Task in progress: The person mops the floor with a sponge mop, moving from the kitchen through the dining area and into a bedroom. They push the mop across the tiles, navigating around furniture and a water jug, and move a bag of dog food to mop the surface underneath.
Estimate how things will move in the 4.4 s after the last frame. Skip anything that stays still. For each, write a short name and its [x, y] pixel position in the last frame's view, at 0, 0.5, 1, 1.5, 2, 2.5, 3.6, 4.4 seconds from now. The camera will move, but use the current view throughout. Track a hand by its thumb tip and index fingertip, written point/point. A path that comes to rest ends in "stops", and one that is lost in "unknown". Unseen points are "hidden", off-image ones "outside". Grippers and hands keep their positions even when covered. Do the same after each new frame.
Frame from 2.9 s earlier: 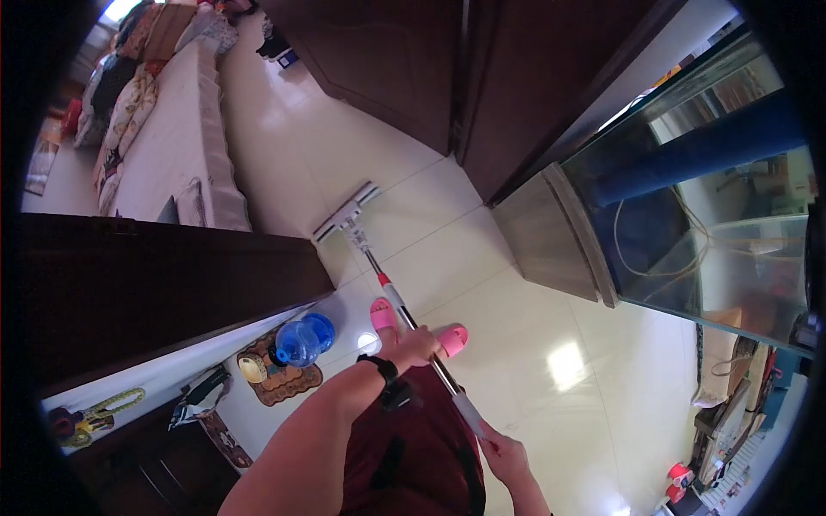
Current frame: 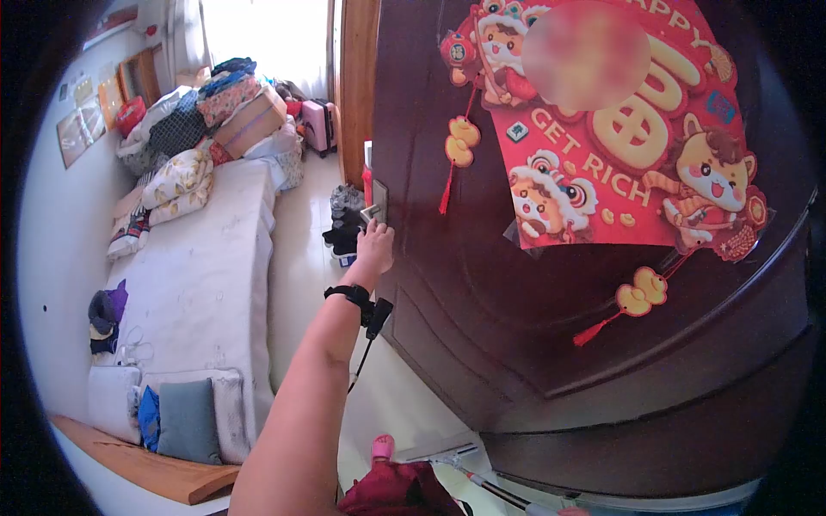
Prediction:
sponge mop with silver pole: [488, 486] outside outside outside outside outside outside outside
dark red wooden door with festive poster: [568, 245] [494, 301] [411, 358] [383, 389] [385, 406] [376, 395] [396, 370] [396, 370]
left hand: [385, 256]/[389, 232] [328, 339]/[317, 305] [308, 460]/[278, 435] [302, 507]/[282, 490] outside outside outside outside
right hand: outside/[565, 515] outside outside outside outside outside outside unknown

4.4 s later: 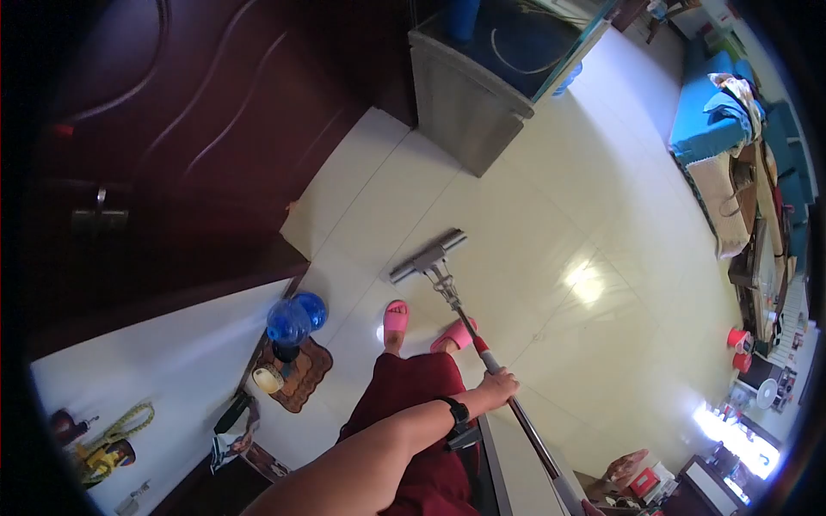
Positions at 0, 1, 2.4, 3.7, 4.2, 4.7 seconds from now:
sponge mop with silver pole: [481, 346] [493, 389] [507, 427] [501, 410] [448, 448] [439, 459]
left hand: [506, 397]/[510, 390] [483, 444]/[491, 439] [474, 442]/[475, 442] [451, 417]/[452, 416] [402, 446]/[401, 444] [399, 457]/[400, 456]
right hand: outside/[585, 505] outside outside outside/[390, 515] outside outside

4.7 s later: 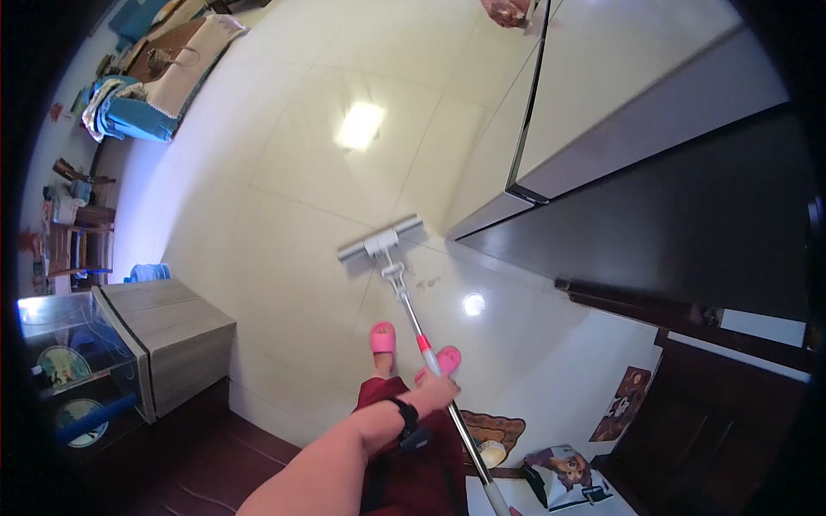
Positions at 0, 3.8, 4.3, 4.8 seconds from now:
sponge mop with silver pole: [423, 343] [377, 379] [390, 388] [401, 396]
left hand: [444, 385]/[444, 382] [413, 378]/[415, 378] unknown
right hand: [503, 515]/[504, 506] [527, 425]/[521, 414] unknown

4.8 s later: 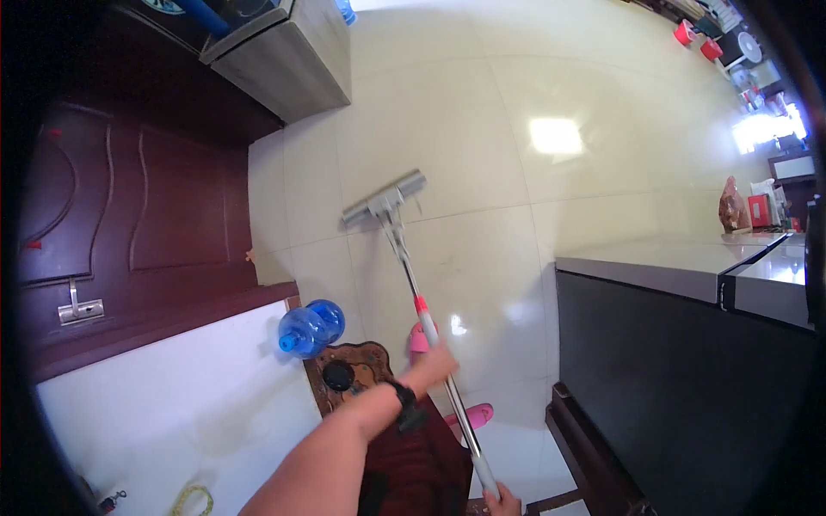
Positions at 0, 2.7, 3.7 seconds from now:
sponge mop with silver pole: [422, 307] [399, 414] [501, 466]
left hand: [443, 366]/[442, 367] [410, 427]/[412, 424] [498, 498]/[499, 496]
right hand: [486, 497]/[496, 487] outside/[462, 515] outside

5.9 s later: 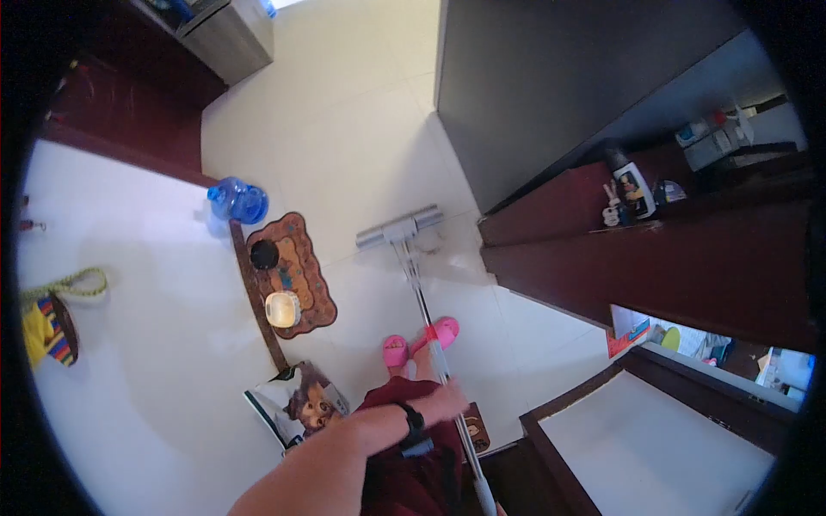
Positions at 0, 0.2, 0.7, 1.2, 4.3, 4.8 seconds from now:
sponge mop with silver pole: [431, 334] [387, 298] [394, 358] [397, 368] hidden [395, 403]
left hand: [454, 409]/[451, 409] [409, 351]/[407, 352] [427, 417]/[424, 415] [423, 416]/[422, 416] unknown
right hand: outside/[500, 508] [451, 474]/[456, 454] outside/[469, 510] outside/[468, 504] unknown

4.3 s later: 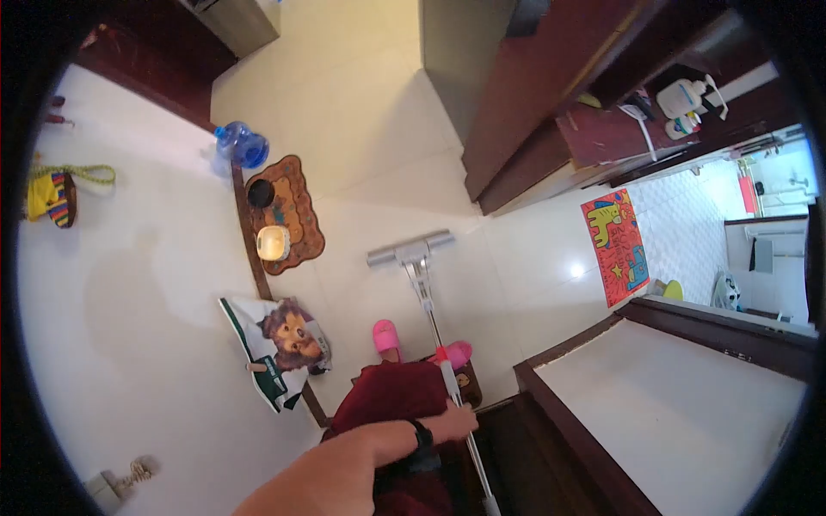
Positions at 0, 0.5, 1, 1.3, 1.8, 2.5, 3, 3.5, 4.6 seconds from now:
sponge mop with silver pole: hidden [361, 286] [383, 352] [357, 285] [371, 313] [381, 293] [428, 390] [334, 515] [231, 429]
white and green dog food bag: [279, 346] [279, 346] [279, 346] [279, 346] [279, 346] [279, 346] [279, 346] [279, 346] [259, 358]

